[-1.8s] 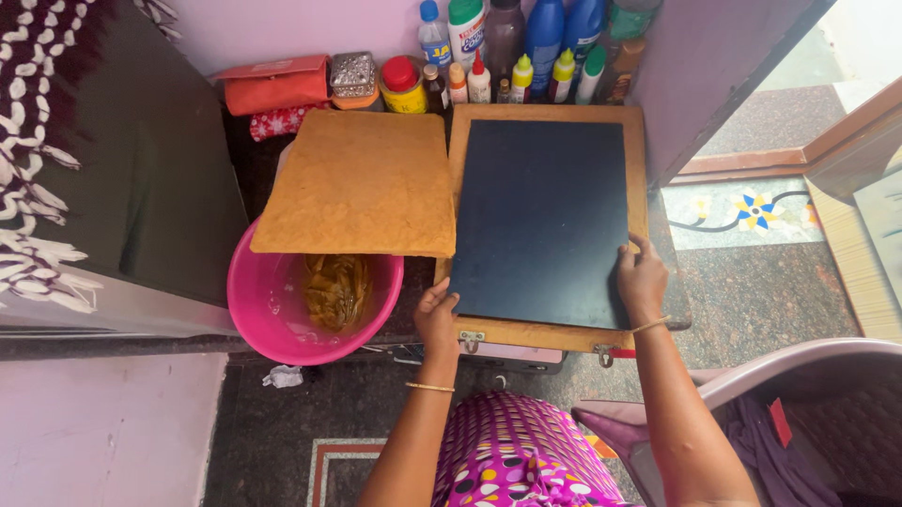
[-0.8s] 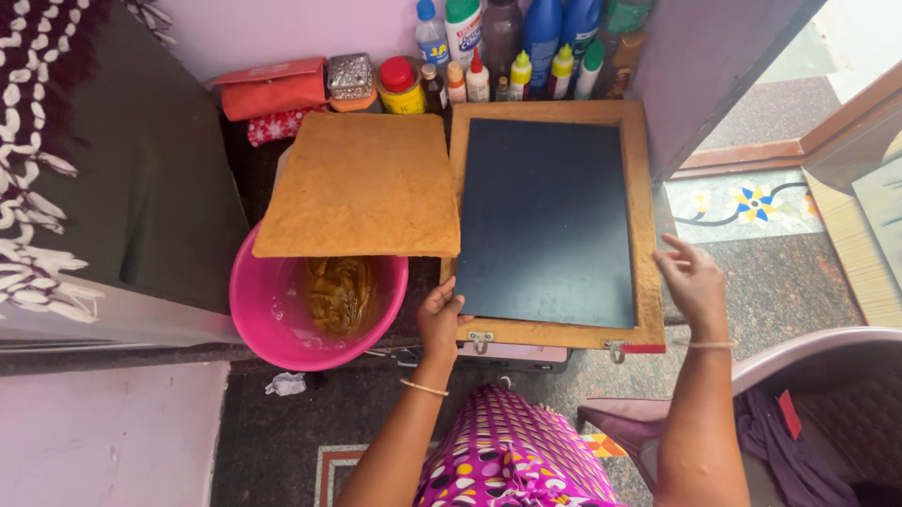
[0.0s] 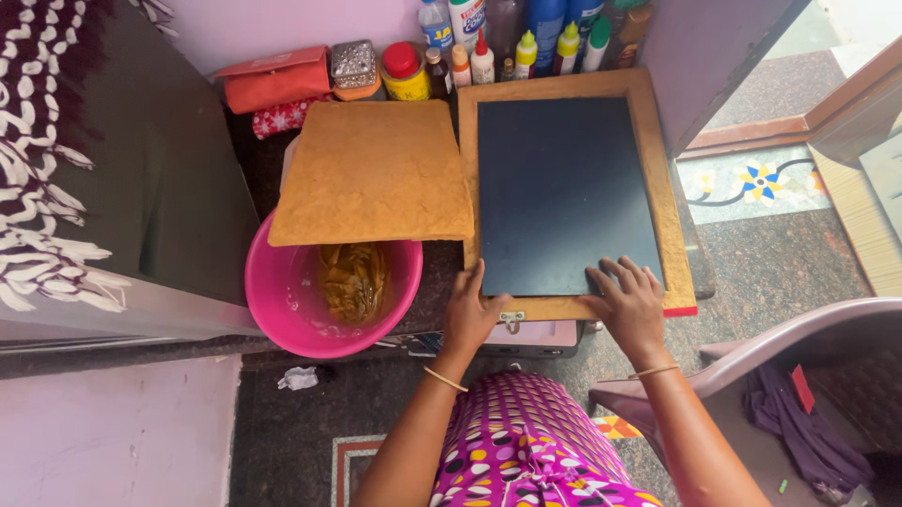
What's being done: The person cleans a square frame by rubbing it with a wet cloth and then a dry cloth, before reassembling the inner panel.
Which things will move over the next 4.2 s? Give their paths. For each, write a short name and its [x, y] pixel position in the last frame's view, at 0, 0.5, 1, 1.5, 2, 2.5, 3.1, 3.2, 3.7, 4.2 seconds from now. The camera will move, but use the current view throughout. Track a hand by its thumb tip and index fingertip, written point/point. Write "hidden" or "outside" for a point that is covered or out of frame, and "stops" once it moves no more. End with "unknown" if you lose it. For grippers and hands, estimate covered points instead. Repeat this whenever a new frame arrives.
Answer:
dark rectangular panel: [562, 196] [561, 197] [554, 201] [558, 194] [558, 190] [563, 194] [577, 193] [584, 195] [578, 205] [573, 206]
left hand: [507, 295]/[479, 258] [503, 290]/[475, 273] [471, 270]/[473, 274] [495, 281]/[483, 284] [487, 270]/[499, 273] [482, 268]/[495, 263] [499, 277]/[514, 273] [501, 284]/[517, 279] [500, 296]/[514, 292] [500, 299]/[508, 293]
right hand: [581, 298]/[594, 267] [609, 297]/[642, 260] [638, 276]/[663, 258] [655, 268]/[668, 250] [660, 256]/[662, 247] [675, 254]/[668, 239] [693, 248]/[683, 232] [700, 252]/[689, 234] [691, 263]/[683, 243] [685, 263]/[677, 245]

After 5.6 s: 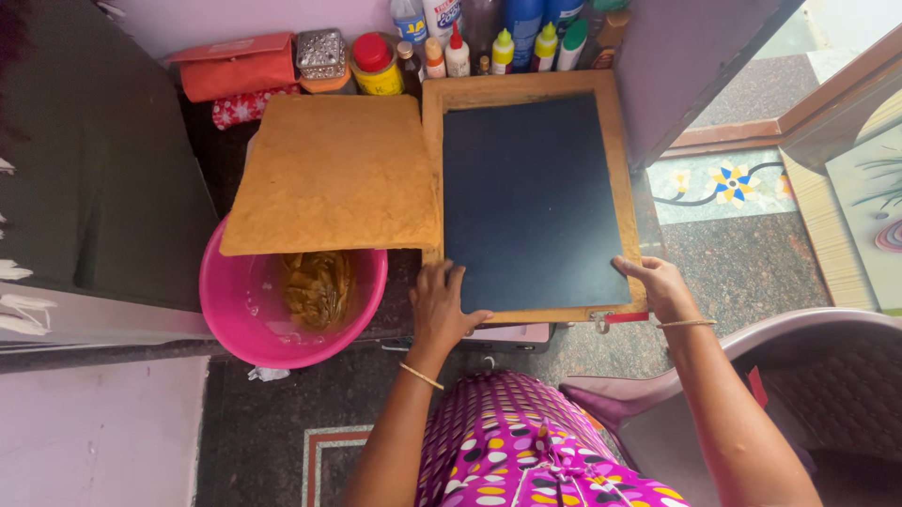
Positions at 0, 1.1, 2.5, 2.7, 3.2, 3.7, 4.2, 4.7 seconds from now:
left hand: [491, 316]/[459, 268] [438, 293]/[431, 271] [458, 300]/[446, 268] [465, 310]/[448, 268] [455, 307]/[425, 266] [452, 308]/[410, 270] [453, 304]/[420, 272] [454, 300]/[418, 271]
right hand: [617, 262]/[621, 265] [622, 254]/[612, 260] [620, 247]/[621, 257] [618, 243]/[612, 247] [612, 256]/[623, 267] [612, 279]/[617, 275] [613, 274]/[619, 271] [611, 285]/[623, 266]

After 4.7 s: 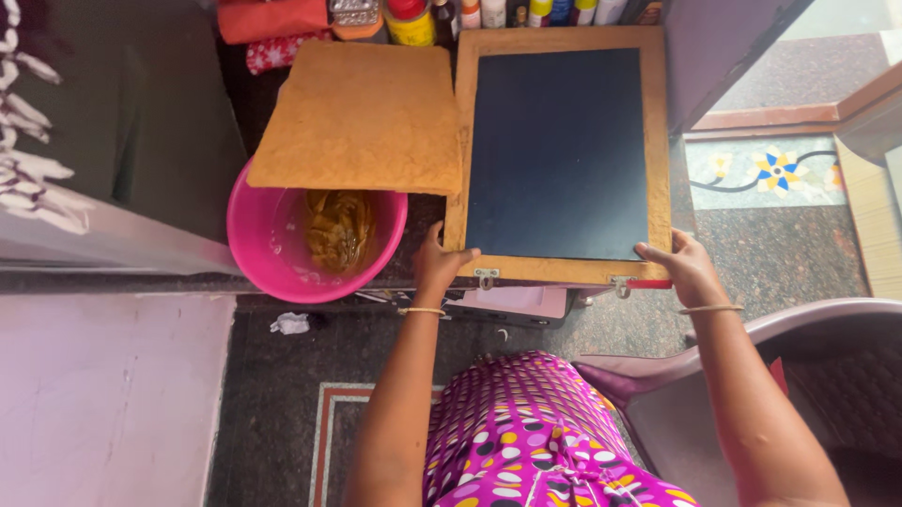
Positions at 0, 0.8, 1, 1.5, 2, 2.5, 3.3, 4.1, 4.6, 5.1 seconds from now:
left hand: [476, 253]/[442, 223] [477, 246]/[438, 225] [479, 250]/[446, 233] [492, 251]/[442, 235] [654, 260]/[662, 235] [574, 221]/[571, 186] [487, 207]/[457, 188] [468, 211]/[464, 188] [462, 220]/[454, 190] [445, 244]/[443, 227]
right hand: [639, 249]/[655, 232] [642, 257]/[663, 226] [644, 255]/[654, 221] [649, 258]/[654, 249] [671, 253]/[661, 258] [668, 211]/[711, 173] [602, 141]/[631, 108] [653, 223]/[658, 236] [646, 225]/[654, 241] [514, 224]/[517, 220]

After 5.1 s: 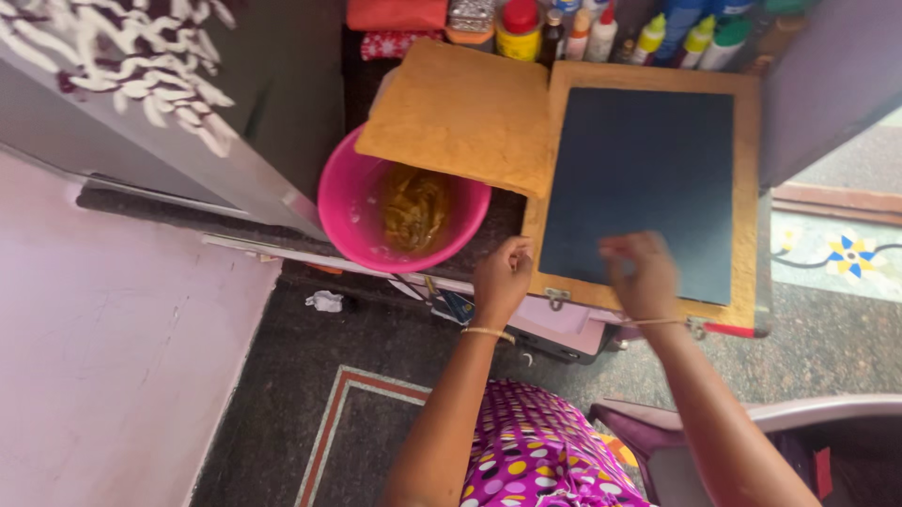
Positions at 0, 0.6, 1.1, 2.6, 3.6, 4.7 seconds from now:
mustard yellow cloth: [414, 210] [403, 196] [410, 214] [408, 210] [402, 193] [387, 203]
left hand: [525, 256]/[527, 240] [381, 207]/[370, 190] [391, 199]/[396, 193] [380, 185]/[406, 184] [394, 190]/[410, 184] [370, 178]/[383, 178]
right hand: [605, 250]/[609, 246] [397, 242]/[401, 219] [400, 241]/[392, 213] [397, 184]/[403, 175] [375, 175]/[388, 176] [383, 176]/[380, 178]

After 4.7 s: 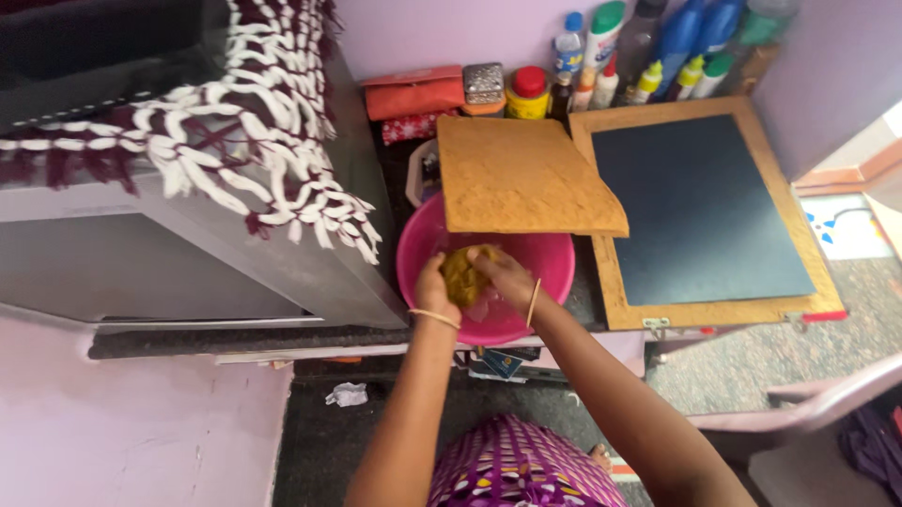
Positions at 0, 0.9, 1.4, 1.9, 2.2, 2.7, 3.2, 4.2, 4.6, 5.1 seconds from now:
mustard yellow cloth: [467, 276] [728, 222] [694, 211] [646, 174] [633, 236] [721, 207] [677, 190] [620, 158] [644, 204] [655, 242]
left hand: [438, 255]/[449, 252] [689, 252]/[677, 245] [654, 268]/[622, 238] [658, 259]/[623, 225] [636, 255]/[611, 224] [661, 233]/[657, 233] [669, 240]/[658, 223] [626, 261]/[611, 231] [604, 257]/[581, 240] [610, 249]/[577, 238]
right hand: [475, 251]/[466, 254] [776, 175]/[779, 185] [692, 189]/[732, 151] [645, 154]/[650, 119] [632, 224]/[628, 186] [764, 165]/[749, 165] [672, 180]/[694, 150] [615, 155]/[605, 136] [631, 216]/[618, 201] [666, 296]/[640, 294]

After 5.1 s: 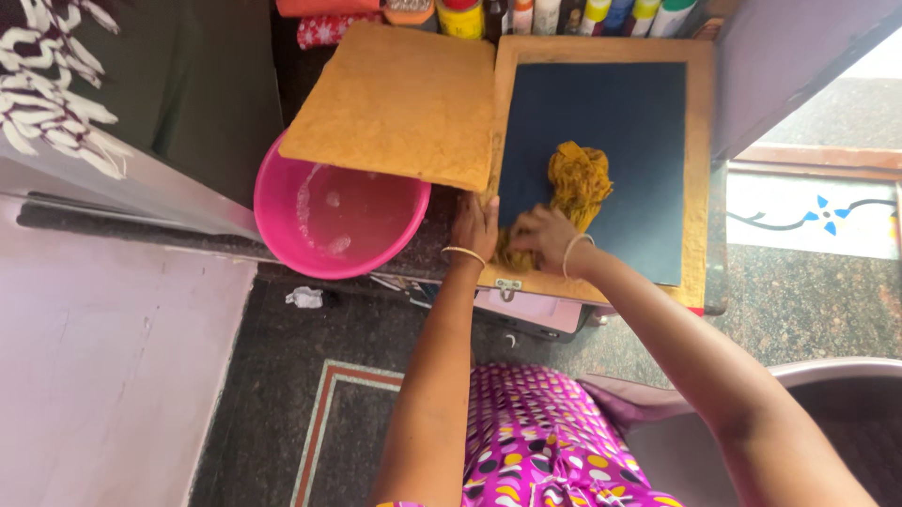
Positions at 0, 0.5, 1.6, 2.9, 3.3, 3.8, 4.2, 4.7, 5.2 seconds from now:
orange-brown backing board: [402, 103] [402, 103] [402, 103] [396, 109] [411, 46] [417, 17] [409, 24] [388, 106] [401, 108]
mustard yellow cloth: [567, 197] [583, 186] [529, 250] [326, 214] stops
beige cloth: hidden hidden hidden hidden hidden hidden [465, 121] [618, 204] [613, 184]
left hand: [497, 198]/[471, 181] [506, 221]/[490, 183] [511, 215]/[502, 198] [337, 155]/[351, 153] [305, 42]/[325, 38] [314, 15]/[327, 15] [320, 37]/[326, 32] [342, 182]/[346, 178] [536, 224]/[529, 194]
right hand: [541, 258]/[514, 251] [600, 202]/[561, 181] [550, 271]/[569, 256] [441, 221]/[439, 214] [454, 146]/[448, 134] [423, 74]/[425, 65] [407, 110]/[414, 105] [662, 163]/[625, 161] [600, 165]/[635, 146]

